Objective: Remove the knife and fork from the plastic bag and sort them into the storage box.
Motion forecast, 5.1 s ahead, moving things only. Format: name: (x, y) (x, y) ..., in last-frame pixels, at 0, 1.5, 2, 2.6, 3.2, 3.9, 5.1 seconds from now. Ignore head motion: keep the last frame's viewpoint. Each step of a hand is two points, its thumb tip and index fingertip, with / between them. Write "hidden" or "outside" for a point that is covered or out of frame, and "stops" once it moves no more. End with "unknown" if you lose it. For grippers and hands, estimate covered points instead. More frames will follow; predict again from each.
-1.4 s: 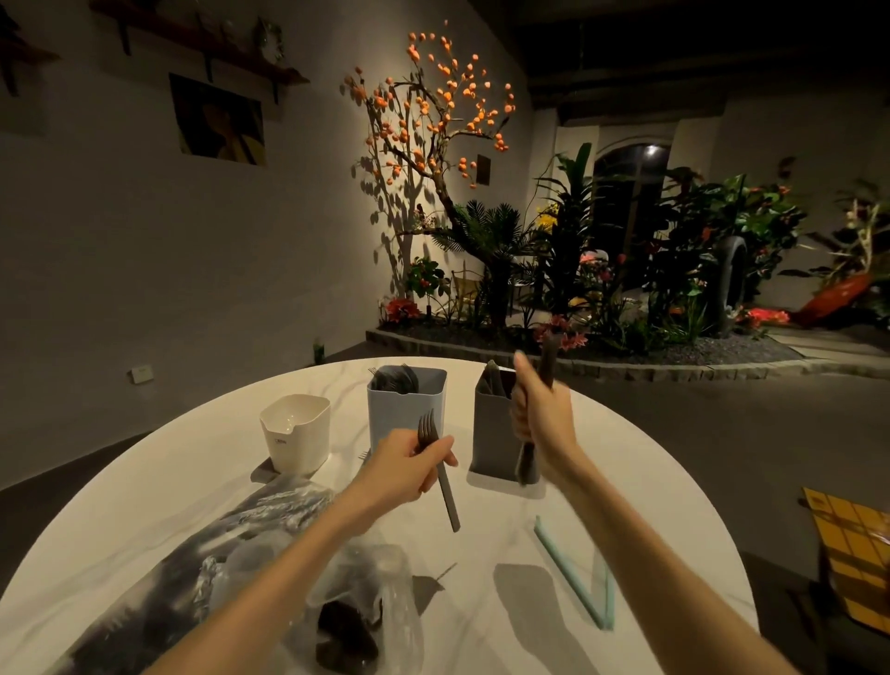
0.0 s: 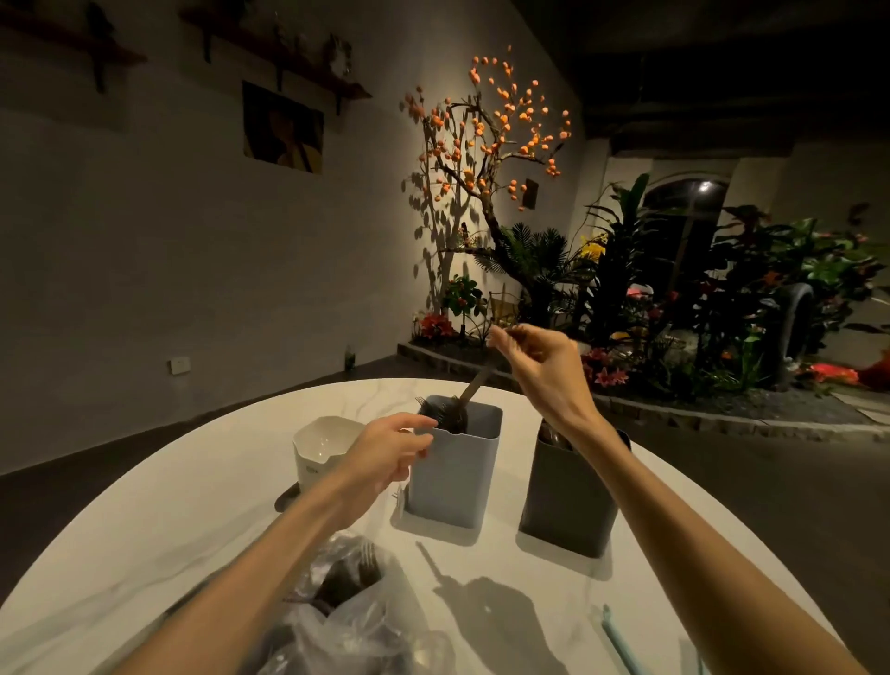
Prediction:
clear plastic bag of cutlery: (313, 619) (313, 619) (313, 619) outside outside outside outside
left hand: (428, 435)/(439, 425) (272, 464)/(288, 459) (283, 465)/(297, 463) (317, 646)/(340, 618) (271, 674)/(265, 596) (284, 611)/(299, 555) outside/(389, 582)
right hand: (495, 335)/(488, 341) (342, 412)/(338, 412) (337, 408)/(342, 415) outside outside/(356, 646) outside/(338, 665) (413, 648)/(396, 654)

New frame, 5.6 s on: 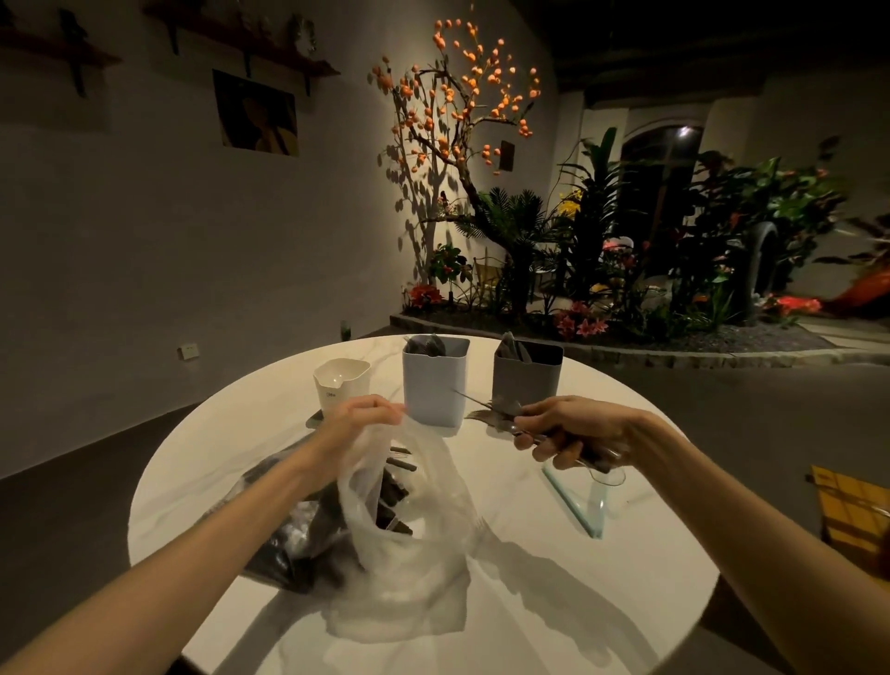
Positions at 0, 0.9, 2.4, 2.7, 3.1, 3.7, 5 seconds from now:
clear plastic bag of cutlery: (348, 522) (317, 500) stops
small bunch of dark forks: (535, 427) (444, 462) (433, 459) stops
clear plastic spoon: hidden hidden (456, 537) (456, 537) (456, 537) (516, 442) (497, 478)
left hand: (415, 419)/(404, 422) (448, 429)/(466, 444) (443, 424)/(444, 435) (446, 427)/(446, 437) (446, 427)/(444, 437) (450, 432)/(455, 436) (463, 436)/(463, 446)
right hand: (519, 427)/(504, 434) (454, 430)/(436, 443) (466, 488)/(490, 494) (469, 457)/(483, 468) (480, 451)/(474, 467) (494, 421)/(493, 434) (488, 422)/(479, 432)

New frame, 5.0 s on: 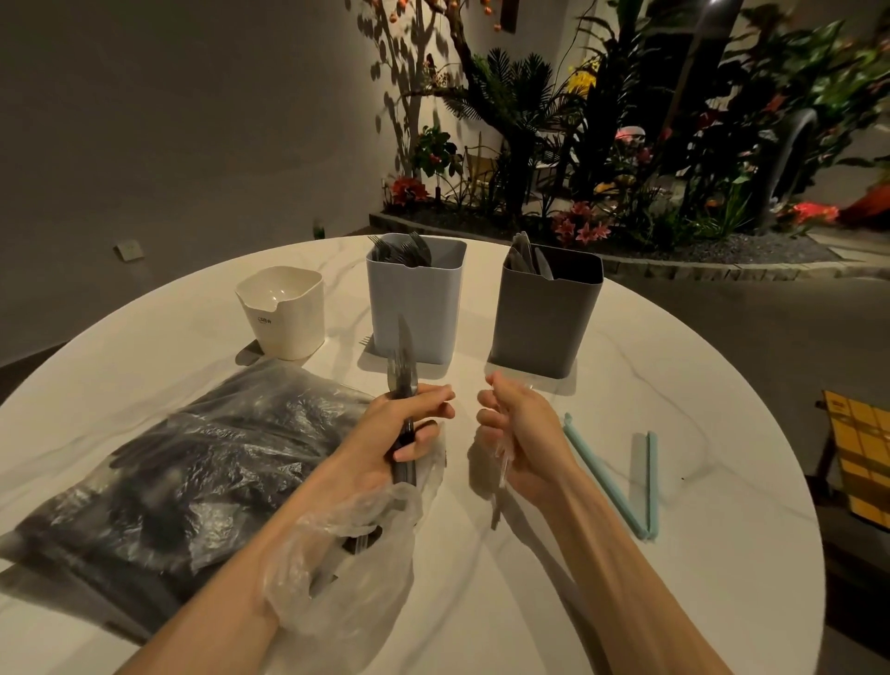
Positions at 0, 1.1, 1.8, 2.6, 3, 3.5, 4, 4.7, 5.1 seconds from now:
small bunch of dark forks: (403, 425) (453, 437) (401, 405) (234, 350) (214, 354) (222, 354) (287, 334) (426, 416) (439, 439)
dark plastic knife: hidden hidden hidden (244, 311) (213, 327) (221, 328) (310, 231) (510, 410) (508, 414)
clear plastic spoon: (502, 452) (499, 420) (428, 336) (264, 279) (274, 241) (281, 288) hidden hidden hidden
left hand: (453, 392)/(453, 403) (508, 463)/(487, 451) (444, 384)/(449, 396) (265, 309)/(286, 319) (223, 293)/(250, 294) (238, 305)/(256, 303) (297, 269)/(332, 268) (461, 378)/(477, 385) (472, 394)/(488, 402)
right hand: (490, 369)/(476, 382) (502, 340)/(514, 397) (436, 267)/(432, 331) (255, 275)/(266, 284) (265, 246)/(276, 247) (264, 288)/(289, 281) (271, 214)/(269, 240) (457, 325)/(455, 351) (443, 355)/(453, 384)

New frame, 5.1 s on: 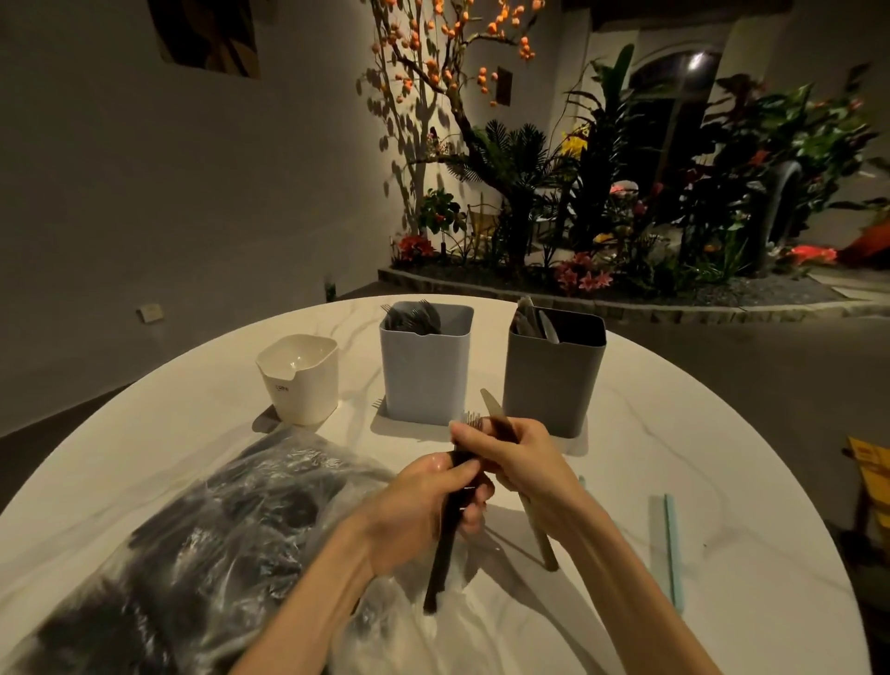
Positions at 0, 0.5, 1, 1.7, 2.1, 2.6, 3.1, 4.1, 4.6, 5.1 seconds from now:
clear plastic bag of cutlery: (243, 571) (243, 571) (243, 571) (243, 571) (243, 571) (243, 571) (243, 571) (243, 571) (241, 643) (252, 631)
small bunch of dark forks: (453, 508) (483, 311) (443, 309) hidden hidden hidden hidden hidden hidden hidden
dark plastic knife: (521, 480) (550, 304) (478, 283) (556, 240) (552, 320) hidden hidden hidden hidden hidden
left hand: (485, 460)/(501, 467) (404, 363)/(433, 360) (379, 315)/(402, 320) (430, 287)/(458, 306) (465, 316)/(489, 318) (377, 315)/(403, 336) (235, 355)/(255, 347) (372, 500)/(336, 428) (250, 549)/(277, 550) (254, 588)/(268, 563)
right hand: (455, 423)/(465, 450) (491, 250)/(491, 261) (418, 278)/(434, 289) (551, 188)/(544, 232) (530, 299)/(556, 307) (368, 281)/(383, 296) (290, 315)/(309, 306) (356, 444)/(357, 447) (343, 627)/(330, 549) (266, 602)/(285, 523)

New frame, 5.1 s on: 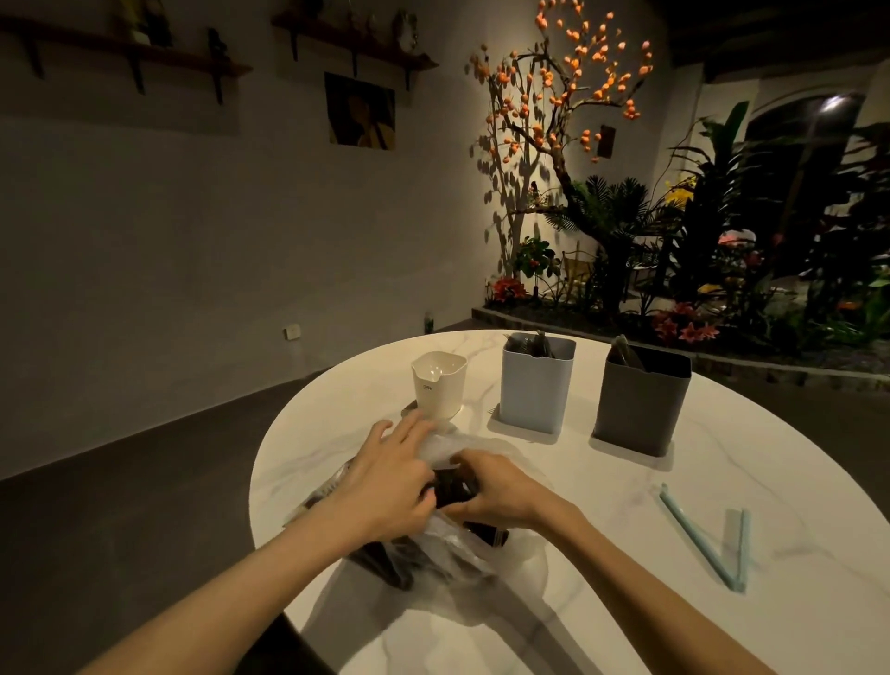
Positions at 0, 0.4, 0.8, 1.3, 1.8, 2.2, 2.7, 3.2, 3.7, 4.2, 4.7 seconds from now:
clear plastic bag of cutlery: (424, 529) (419, 529) (416, 525) (413, 523) (430, 522) (427, 522) (423, 522) (410, 507) stops
large bunch of dark forks and knives: hidden hidden (440, 471) (466, 470) (563, 478) (640, 475) (660, 431) (590, 416) (514, 432) (512, 453) (519, 462)
dark plastic knife: hidden hidden hidden hidden hidden hidden (644, 497) (644, 555) stops
left hand: (438, 492)/(439, 485) (414, 503)/(420, 420) (425, 478)/(428, 417) (442, 456)/(447, 408) (477, 403)/(493, 425) (526, 431)/(530, 451) (531, 457)/(542, 448) (605, 454)/(585, 432) (547, 429)/(569, 453) (524, 435)/(525, 450) (536, 443)/(535, 455)
right hand: (437, 509)/(445, 468) (403, 496)/(445, 469) (435, 497)/(448, 481) (483, 484)/(489, 474) (607, 477)/(603, 479) (693, 479)/(699, 500) (711, 445)/(702, 463) (618, 435)/(611, 452) (537, 453)/(529, 450) (590, 445)/(601, 439) (610, 480)/(610, 475)

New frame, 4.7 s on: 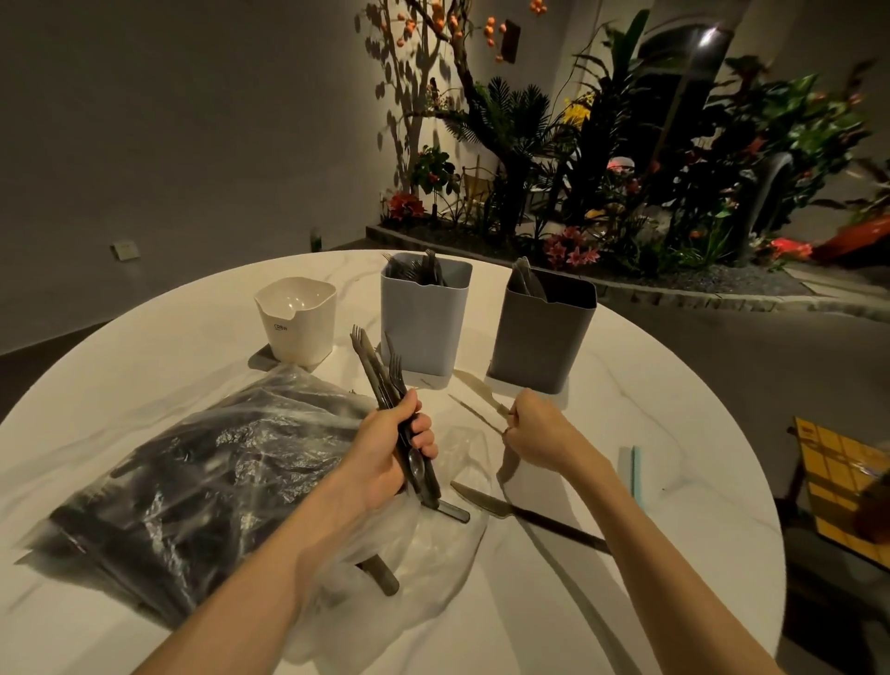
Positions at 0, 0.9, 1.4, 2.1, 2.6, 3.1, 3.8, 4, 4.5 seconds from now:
large bunch of dark forks and knives: (400, 420) (404, 412) (400, 413) (436, 437) (434, 436) (439, 441) (428, 434) stops
dark plastic knife: (535, 519) (526, 442) (573, 432) (587, 389) (539, 402) (548, 393) (614, 384) (604, 390) (526, 402)
dark plastic knife: (510, 415) (518, 405) (567, 403) (557, 377) (532, 396) (553, 406) (568, 380) (560, 390) (514, 412)
left hand: (422, 395)/(420, 411) (428, 384)/(447, 393) (425, 386)/(446, 395) (466, 434)/(488, 450) (471, 438)/(495, 454) (476, 441)/(499, 456) (462, 430)/(473, 445) (457, 425)/(465, 437) (452, 416)/(472, 433)
right hand: (506, 426)/(507, 421) (487, 408)/(488, 431) (542, 415)/(538, 435) (583, 338)/(562, 353) (467, 373)/(480, 388) (486, 362)/(503, 392) (603, 347)/(586, 359) (599, 348)/(583, 360) (506, 359)/(497, 389)

